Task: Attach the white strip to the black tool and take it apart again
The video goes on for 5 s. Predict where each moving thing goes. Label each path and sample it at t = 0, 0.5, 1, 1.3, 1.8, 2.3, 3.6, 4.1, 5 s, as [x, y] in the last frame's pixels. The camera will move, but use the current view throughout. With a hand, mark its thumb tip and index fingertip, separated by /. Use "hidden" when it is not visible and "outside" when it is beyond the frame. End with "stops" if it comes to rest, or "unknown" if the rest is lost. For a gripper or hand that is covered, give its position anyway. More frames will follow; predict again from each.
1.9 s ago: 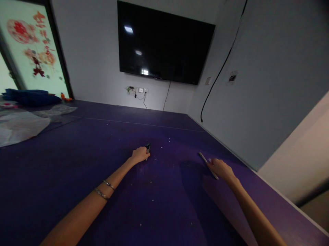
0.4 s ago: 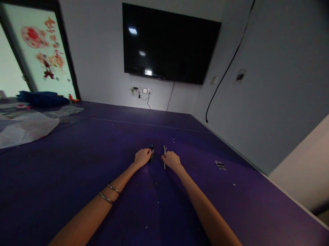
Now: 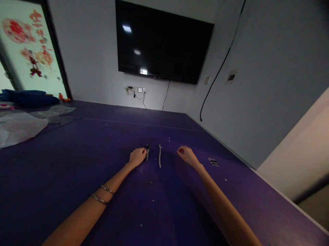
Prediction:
small dark blade cartridge pack: [213, 162] [214, 162] [214, 161] [195, 156] [173, 152] stops
left hand: [146, 150]/[145, 154] [149, 153]/[146, 156] [149, 154]/[146, 156] [149, 153]/[146, 156] [149, 154]/[146, 157] [149, 154]/[146, 156] [132, 147]/[132, 144] [142, 147]/[140, 149] [145, 144]/[145, 147]
right hand: [178, 152]/[178, 152] [213, 165]/[212, 159] [213, 164]/[212, 158] [197, 159]/[196, 152] [174, 156]/[173, 148] [174, 156]/[173, 150] [187, 156]/[184, 153] stops

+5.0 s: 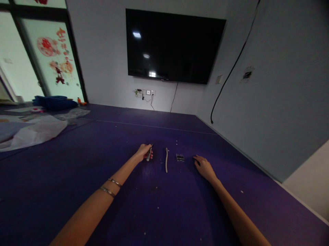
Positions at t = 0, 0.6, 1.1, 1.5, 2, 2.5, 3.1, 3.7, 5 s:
white toothbrush-like strip: [167, 160] [167, 160] [167, 160] [167, 160] [167, 160] [167, 160] [182, 143] stops
black and grey razor-like tool: [150, 154] [146, 156] [145, 151] [157, 146] [161, 146] [163, 146] [165, 147] stops
left hand: [152, 146]/[152, 150] [148, 150]/[148, 153] [148, 145]/[151, 149] [160, 142]/[159, 142] [165, 145]/[164, 142] [167, 145]/[165, 142] [169, 148]/[166, 145] [171, 151]/[167, 148] [171, 152]/[167, 150]
right hand: [196, 162]/[193, 158] [196, 161]/[193, 157] [196, 161]/[193, 157] [196, 161]/[193, 157] [195, 157]/[193, 154] [164, 157]/[169, 159] [183, 145]/[180, 145] [188, 146]/[183, 144] [187, 145]/[182, 143]

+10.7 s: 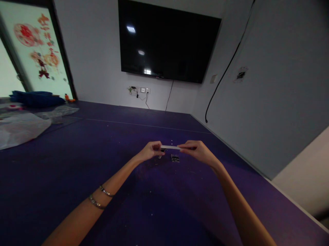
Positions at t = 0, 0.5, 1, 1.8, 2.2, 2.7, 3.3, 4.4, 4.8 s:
white toothbrush-like strip: [178, 148] [183, 138] [173, 151] [171, 156] [170, 156] [169, 159] [169, 155] [169, 158] [164, 163]
black and grey razor-like tool: [162, 151] [158, 150] [158, 145] stops
left hand: [165, 155]/[162, 152] [164, 146]/[160, 146] [160, 142]/[161, 145] [161, 144]/[162, 145] [161, 144]/[162, 145] [161, 145]/[162, 146] [164, 147]/[164, 146] [165, 148]/[164, 146] [162, 145]/[163, 143]
right hand: [182, 150]/[178, 147] [184, 142]/[181, 135] [172, 149]/[170, 142] [169, 154]/[169, 145] [168, 155]/[169, 146] [168, 156]/[169, 147] [167, 154]/[169, 145] [167, 156]/[169, 146] [164, 160]/[166, 150]

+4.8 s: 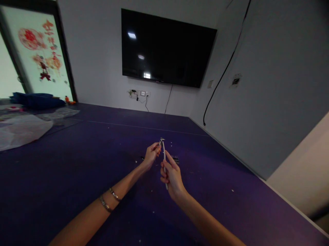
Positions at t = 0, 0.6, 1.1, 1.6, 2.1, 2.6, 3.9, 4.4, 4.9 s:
white toothbrush-like strip: [165, 163] [179, 146] [177, 148] [176, 150] [176, 151] [177, 150] [164, 162] [167, 156] [164, 159]
left hand: [162, 146]/[163, 145] [163, 145]/[164, 151] [164, 146]/[164, 154] [163, 146]/[166, 156] [163, 145]/[165, 155] [162, 145]/[165, 154] stops
right hand: [165, 160]/[166, 150] [180, 143]/[178, 153] [177, 146]/[176, 155] [176, 147]/[175, 155] [175, 148]/[174, 156] [177, 148]/[175, 155] [163, 154]/[162, 159] stops

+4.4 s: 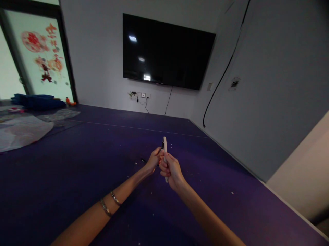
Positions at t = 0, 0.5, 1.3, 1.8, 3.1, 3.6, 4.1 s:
white toothbrush-like strip: [166, 159] [164, 161] [162, 167] [166, 161] [175, 151] [176, 154] [175, 156]
right hand: [163, 155]/[163, 159] [163, 155]/[162, 160] [161, 158]/[160, 162] [165, 155]/[165, 160] [175, 149]/[176, 156] [175, 152]/[178, 160] [174, 152]/[177, 160]

